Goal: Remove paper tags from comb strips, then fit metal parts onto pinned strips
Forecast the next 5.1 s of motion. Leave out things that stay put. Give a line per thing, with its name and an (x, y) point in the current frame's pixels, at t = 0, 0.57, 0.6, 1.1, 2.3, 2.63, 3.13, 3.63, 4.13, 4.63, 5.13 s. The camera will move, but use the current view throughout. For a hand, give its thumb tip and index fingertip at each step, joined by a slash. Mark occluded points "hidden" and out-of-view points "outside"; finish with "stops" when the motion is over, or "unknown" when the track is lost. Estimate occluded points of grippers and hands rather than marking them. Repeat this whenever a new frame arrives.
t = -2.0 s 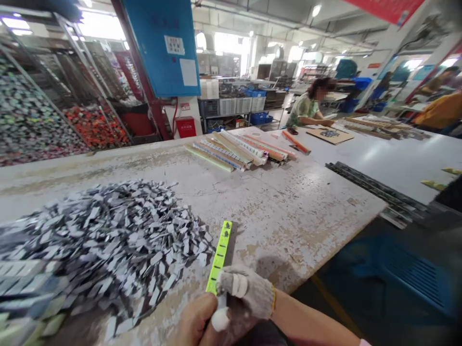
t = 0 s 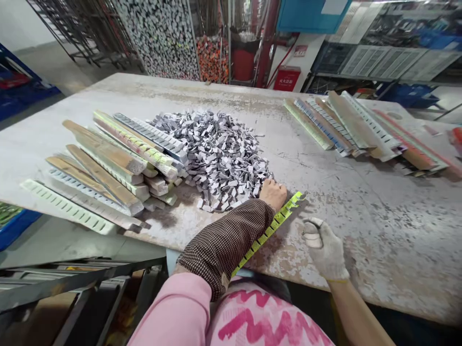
neon yellow slotted comb strip: (266, 235) (266, 235) (266, 235) (266, 224) (265, 225) (265, 231) (265, 231) (265, 231) (271, 226) (276, 229) (277, 230)
small gray metal part: hidden (276, 222) (276, 222) (286, 241) (290, 213) hidden hidden hidden hidden hidden hidden
small gray metal part: hidden hidden hidden hidden hidden hidden (270, 216) (286, 246) (281, 237) (293, 217) (295, 217)
left hand: (282, 192)/(280, 192) (278, 225)/(273, 218) (278, 225)/(271, 223) (283, 241)/(264, 247) (277, 238)/(271, 228) (275, 199)/(271, 196) (264, 214)/(264, 207) (288, 255)/(265, 260) (286, 246)/(267, 254) (279, 245)/(272, 227) (280, 244)/(273, 227)
right hand: (307, 225)/(306, 219) (283, 213)/(278, 219) (283, 214)/(279, 220) unknown

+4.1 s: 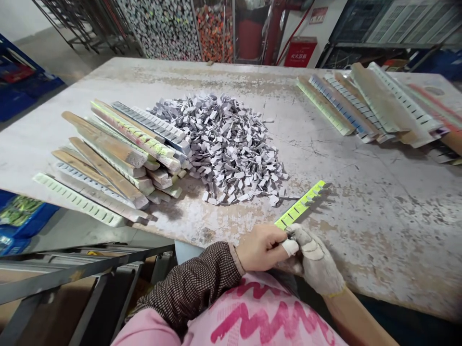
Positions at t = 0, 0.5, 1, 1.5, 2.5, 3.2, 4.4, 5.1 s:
neon yellow slotted comb strip: (282, 224) (284, 223) (286, 225) (287, 222) (291, 219) (291, 219) (293, 221) (277, 227)
small gray metal part: (291, 234) (303, 211) (305, 211) (304, 206) hidden hidden hidden hidden
small gray metal part: hidden hidden hidden hidden (293, 217) (306, 242) (306, 212) hidden
left hand: (296, 244)/(275, 251) (288, 239)/(280, 220) (288, 239)/(281, 221) (290, 236)/(283, 220) (298, 220)/(284, 214) (314, 253)/(286, 256) (291, 240)/(285, 223) (284, 194)/(283, 196)
right hand: (295, 229)/(287, 238) (302, 213)/(307, 212) (302, 210)/(304, 210) (302, 208)/(305, 205) (300, 213)/(297, 214) (299, 243)/(300, 241) (306, 212)/(313, 219) (315, 218)/(316, 208)

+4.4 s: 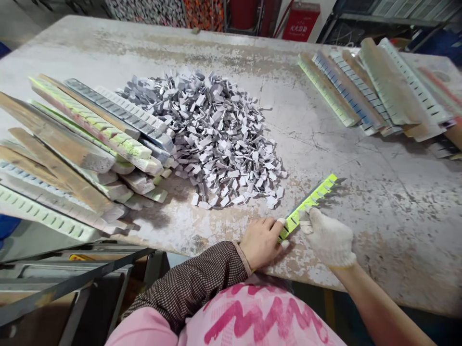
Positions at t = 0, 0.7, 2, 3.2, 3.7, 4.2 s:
neon yellow slotted comb strip: (291, 224) (274, 230) (283, 215) (279, 217) (279, 211) (276, 208)
small gray metal part: hidden hidden (294, 235) (285, 238) hidden hidden
left hand: (288, 244)/(282, 226) (282, 195)/(281, 196) (295, 242)/(267, 246) (287, 242)/(265, 247) (280, 238)/(262, 242) (273, 232)/(258, 237)
right hand: (304, 214)/(311, 220) (315, 222)/(315, 211) (307, 221)/(297, 229) (293, 231)/(285, 233) (290, 232)/(280, 227) (295, 226)/(280, 228)

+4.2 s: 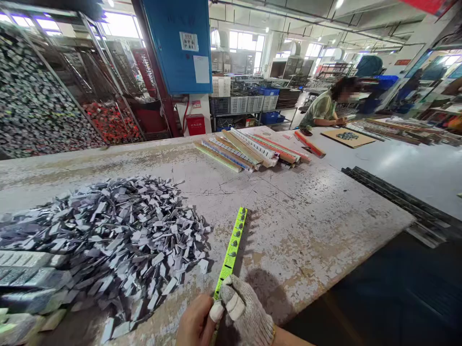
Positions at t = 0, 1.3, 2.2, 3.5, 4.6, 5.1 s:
neon yellow slotted comb strip: (227, 269) (226, 269) (225, 271) (226, 272) (227, 271) (232, 281)
small gray metal part: hidden hidden hidden hidden (222, 294) (237, 268)
left hand: (219, 307)/(210, 327) (220, 306)/(213, 324) (221, 308)/(212, 327) (220, 310)/(213, 328) (218, 305)/(215, 303) (235, 318)/(225, 292)
right hand: (224, 287)/(224, 295) (223, 286)/(222, 295) (223, 288)/(222, 296) (223, 290)/(222, 296) (232, 270)/(230, 290) (240, 269)/(241, 265)

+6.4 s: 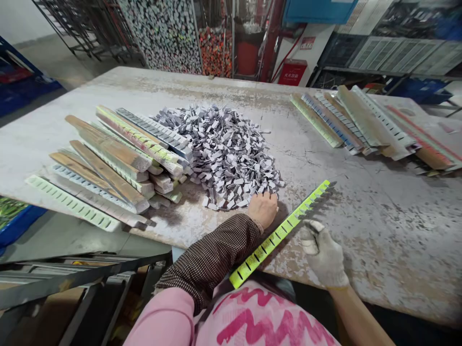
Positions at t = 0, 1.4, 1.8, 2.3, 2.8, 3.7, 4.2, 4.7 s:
small gray metal part: hidden (290, 241) (290, 239) (295, 227) (296, 225) hidden hidden hidden
small gray metal part: hidden hidden hidden hidden hidden (283, 230) (297, 258) (285, 244)
left hand: (278, 207)/(274, 202) (284, 237)/(267, 247) (288, 242)/(275, 252) (279, 246)/(276, 235) (284, 245)/(278, 237) (284, 230)/(281, 231) (301, 270)/(275, 273) (285, 252)/(272, 259)
right hand: (304, 231)/(307, 221) (293, 241)/(288, 244) (292, 234)/(290, 245) (295, 226)/(300, 224) (294, 223)/(300, 230) (291, 226)/(285, 233) (283, 257)/(284, 249) (293, 241)/(284, 247)

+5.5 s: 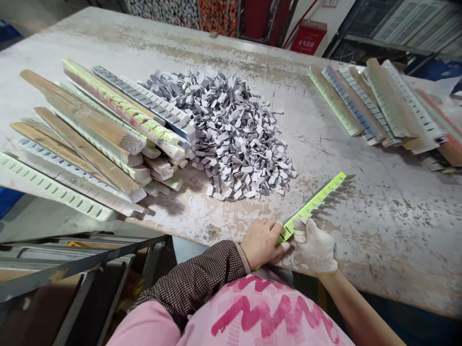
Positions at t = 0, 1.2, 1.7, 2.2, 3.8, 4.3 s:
neon yellow slotted comb strip: (295, 222) (307, 219) (302, 223) stops
small gray metal part: hidden (294, 228) (298, 238) (296, 240) hidden hidden
left hand: (289, 247)/(280, 235) (286, 236)/(290, 233) (302, 245)/(275, 251) (296, 248)/(278, 256) (256, 193)/(256, 192) (290, 242)/(275, 246)
right hand: (296, 223)/(300, 224) (285, 231)/(283, 215) unknown

